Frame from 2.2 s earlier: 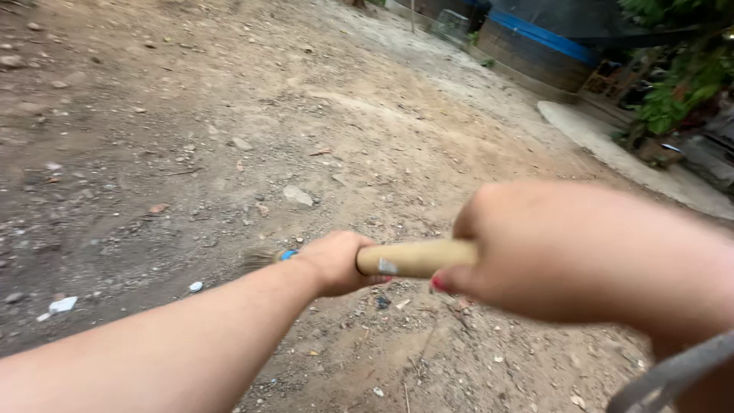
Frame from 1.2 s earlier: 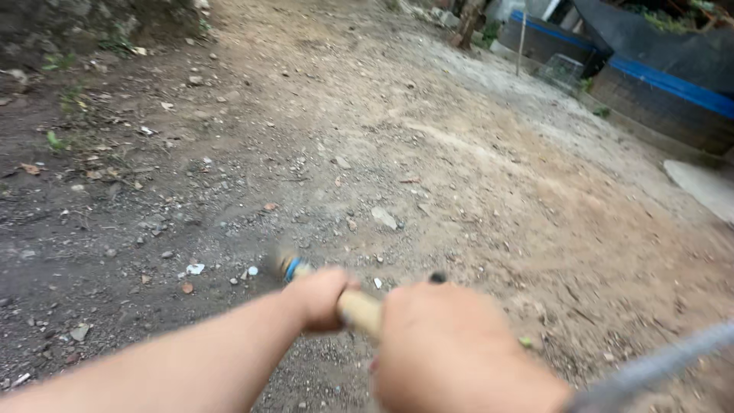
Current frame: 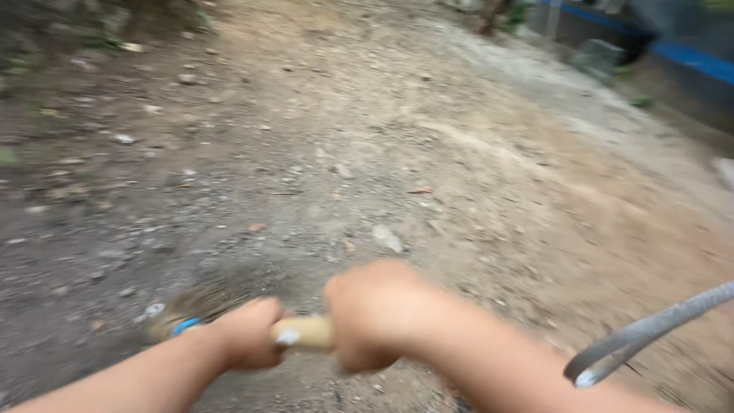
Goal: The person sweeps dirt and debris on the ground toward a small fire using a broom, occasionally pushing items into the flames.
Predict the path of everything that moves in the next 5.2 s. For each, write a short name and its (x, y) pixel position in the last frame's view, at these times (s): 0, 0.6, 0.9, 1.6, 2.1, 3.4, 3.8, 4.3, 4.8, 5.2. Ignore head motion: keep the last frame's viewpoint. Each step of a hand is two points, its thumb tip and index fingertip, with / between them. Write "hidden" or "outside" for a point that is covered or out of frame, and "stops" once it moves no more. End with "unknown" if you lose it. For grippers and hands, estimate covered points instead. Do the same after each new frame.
bamboo-handled broom: (279, 334) (413, 212) (294, 251) (333, 185) (101, 206) outside outside (58, 197) (33, 145) (75, 151)
left hand: (276, 352)/(290, 344) (408, 237)/(417, 233) (300, 278)/(307, 277) (340, 214)/(349, 217) (120, 237)/(138, 236) (23, 213)/(31, 196) outside (94, 222)/(76, 228) (46, 161)/(42, 161) (97, 147)/(77, 148)
right hand: (360, 363)/(365, 342) (496, 240)/(492, 223) (345, 267)/(354, 263) (353, 198)/(376, 192) (149, 210)/(166, 199) outside/(18, 161) outside (68, 80)/(78, 123) (73, 65)/(62, 59) (110, 14)/(73, 24)

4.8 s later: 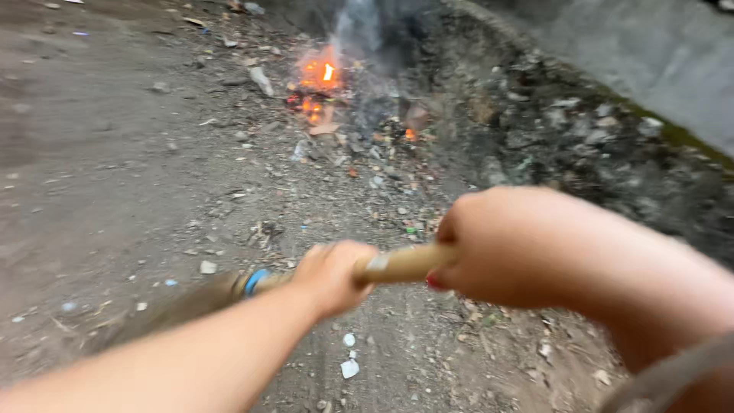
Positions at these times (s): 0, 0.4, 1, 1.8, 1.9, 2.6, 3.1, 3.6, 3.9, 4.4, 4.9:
bamboo-handled broom: (356, 271) (267, 299) (54, 401) (417, 366) (466, 324) outside outside hidden hidden outside outside
left hand: (370, 283)/(374, 280) (292, 320)/(293, 301) (166, 369)/(178, 352) (405, 355)/(393, 341) (450, 314)/(441, 298) outside outside outside outside outside outside
right hand: (427, 292)/(447, 283) (478, 331)/(462, 286) outside (548, 389)/(536, 354) (612, 367)/(592, 326) outside unknown

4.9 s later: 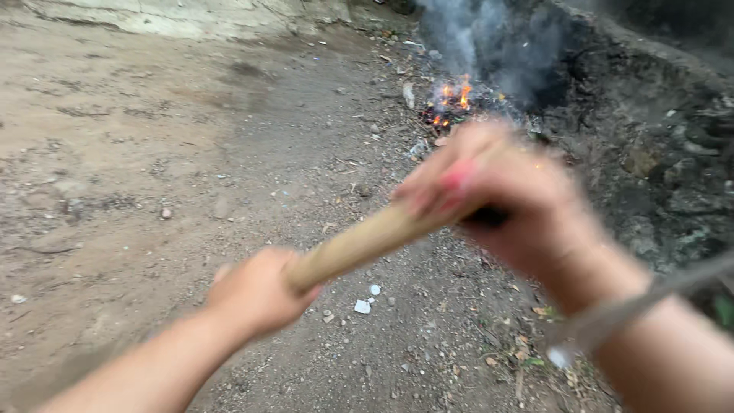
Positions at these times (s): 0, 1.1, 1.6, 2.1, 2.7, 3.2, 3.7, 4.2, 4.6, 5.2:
bamboo-handled broom: (304, 273) (436, 287) (460, 266) (412, 193) (300, 162) (368, 110) (507, 141) (484, 231) (594, 147) (605, 314)
small black lighter: (487, 216) hidden outside hidden hidden (460, 28) hidden hidden hidden hidden
left hand: (323, 290)/(319, 291) (441, 299)/(432, 297) (455, 280)/(441, 271) (426, 210)/(417, 207) (317, 193)/(316, 195) (367, 159)/(374, 163) (493, 172)/(500, 170) (443, 257)/(452, 251) (565, 160)/(570, 161) (544, 317)/(549, 304)
right hand: (458, 179)/(466, 192) (521, 281)/(533, 279) (699, 211)/(701, 224) (435, 187)/(445, 189) (322, 114)/(333, 120) (444, 15)/(455, 21) (570, 103)/(580, 104) (581, 166)/(581, 168) (693, 126)/(698, 123) outside

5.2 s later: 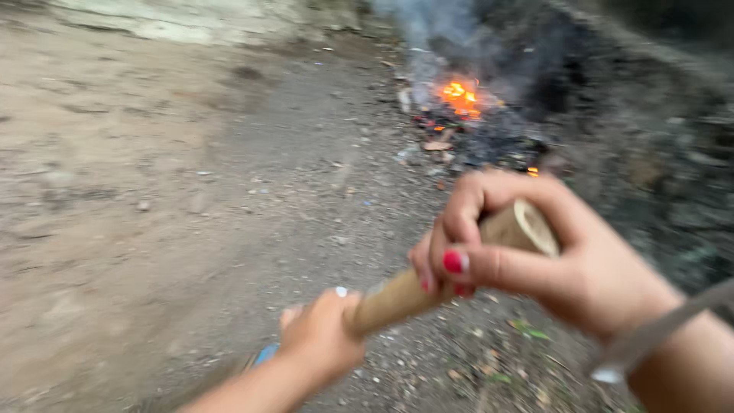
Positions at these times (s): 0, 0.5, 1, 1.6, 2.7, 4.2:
bamboo-handled broom: (360, 318) (501, 399) (568, 336) outside outside outside
left hand: (359, 322)/(374, 309) (436, 392)/(451, 374) (523, 331)/(520, 325) (534, 405)/(532, 385) outside outside

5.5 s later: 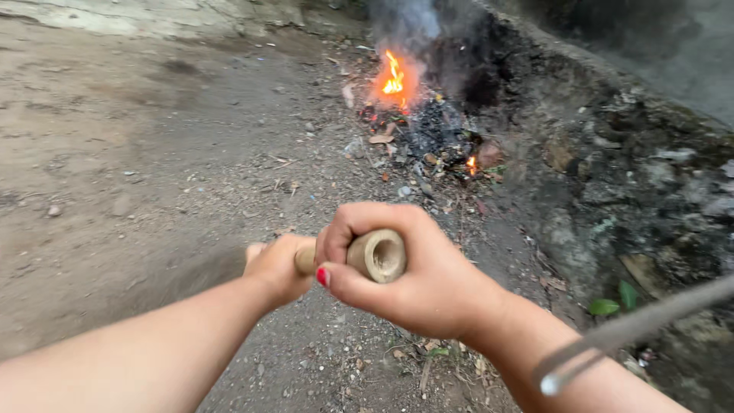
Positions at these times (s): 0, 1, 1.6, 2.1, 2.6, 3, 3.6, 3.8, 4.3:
bamboo-handled broom: (307, 258) (313, 190) (317, 198) (151, 252) (284, 118) (226, 136) (318, 33) (263, 56) (243, 33)
small black lighter: hidden (400, 206) (285, 212) (216, 215) (305, 107) (287, 88) outside (327, 16) hidden
left hand: (316, 273)/(324, 275) (323, 222)/(343, 225) (332, 221)/(344, 225) (189, 286)/(209, 283) (301, 155)/(317, 150) (238, 173)/(247, 172) (321, 72)/(334, 71) (260, 96)/(273, 96) (262, 71)/(271, 73)
right hand: (331, 275)/(341, 272) (348, 159)/(375, 162) (306, 183)/(329, 184) (192, 167)/(212, 173) (276, 78)/(287, 78) (281, 63)/(287, 69) outside outside/(324, 5) outside

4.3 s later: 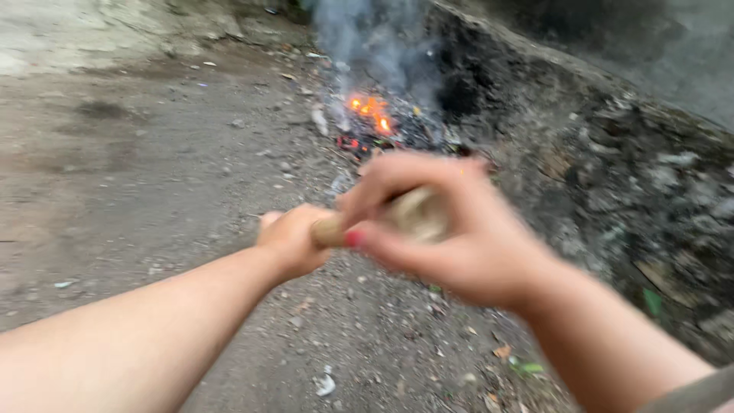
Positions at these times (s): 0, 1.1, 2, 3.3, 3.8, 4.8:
bamboo-handled broom: (325, 232) (152, 156) (84, 129) (159, 115) outside outside
small black lighter: hidden (125, 79) (88, 34) hidden hidden outside
left hand: (328, 246)/(339, 242) (205, 202)/(224, 200) (137, 184)/(164, 178) (190, 160)/(197, 160) (253, 41)/(261, 43) (44, 54)/(60, 53)
right hand: (370, 241)/(375, 230) (92, 34)/(129, 58) outside/(97, 9) (133, 49)/(147, 55) outside outside

